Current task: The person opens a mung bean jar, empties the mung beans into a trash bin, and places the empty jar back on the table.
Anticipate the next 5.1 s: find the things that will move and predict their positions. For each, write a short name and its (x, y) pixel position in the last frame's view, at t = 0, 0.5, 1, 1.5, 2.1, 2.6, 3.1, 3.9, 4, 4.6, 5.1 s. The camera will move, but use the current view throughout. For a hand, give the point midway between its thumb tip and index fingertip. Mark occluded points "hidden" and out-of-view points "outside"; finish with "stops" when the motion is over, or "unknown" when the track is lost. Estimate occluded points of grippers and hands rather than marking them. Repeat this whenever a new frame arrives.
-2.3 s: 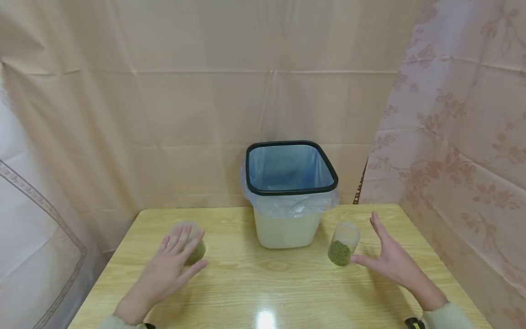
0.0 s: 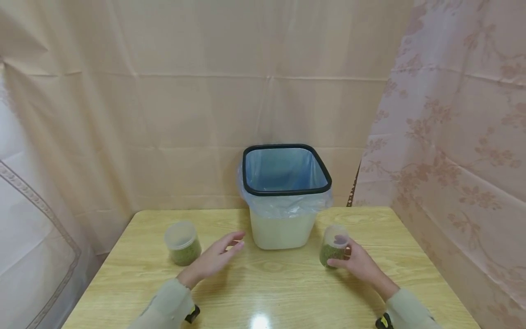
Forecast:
clear plastic mung bean jar: (334, 248) (326, 249) (313, 250) (298, 254) (288, 253) (286, 255) (286, 257) (286, 260) stops
round translucent jar lid: (337, 236) (325, 234) (308, 237) (289, 244) (276, 246) (273, 249) (270, 253) stops
left hand: (244, 238) (249, 240) (262, 244) (281, 251) (284, 251) (280, 256) (279, 259) (278, 259) (278, 259) (277, 259) (278, 265)
right hand: (332, 249) (326, 251) (314, 251) (296, 257) (286, 254) (281, 255) (282, 259) (285, 261) stops

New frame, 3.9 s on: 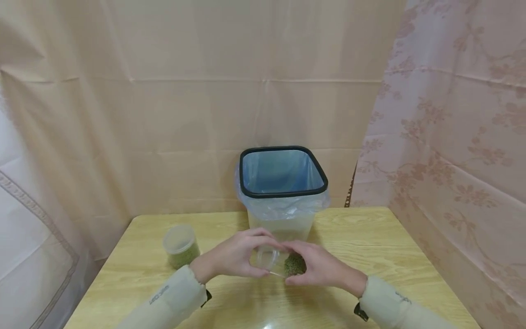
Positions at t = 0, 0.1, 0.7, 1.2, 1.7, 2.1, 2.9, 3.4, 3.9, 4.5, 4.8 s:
left hand: (276, 260) (276, 260) (276, 260) (276, 266) (269, 263) (269, 263) (268, 259) (268, 258) (266, 257) (264, 255) (262, 258)

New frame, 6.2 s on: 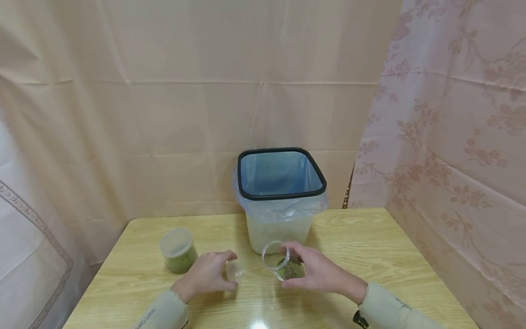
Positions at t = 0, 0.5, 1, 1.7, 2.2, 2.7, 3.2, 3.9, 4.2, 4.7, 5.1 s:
clear plastic mung bean jar: (284, 261) (284, 262) (284, 262) (283, 262) (285, 258) (292, 244) (299, 230) (306, 200) (309, 182) (310, 155) (308, 153)
left hand: (238, 271) (234, 276) (234, 279) (233, 282) (232, 281) (239, 254) (243, 228) (240, 184) (242, 182) (243, 182) (239, 185)
right hand: (281, 264) (281, 264) (282, 266) (281, 265) (283, 262) (289, 248) (295, 235) (302, 208) (307, 188) (309, 163) (309, 157)

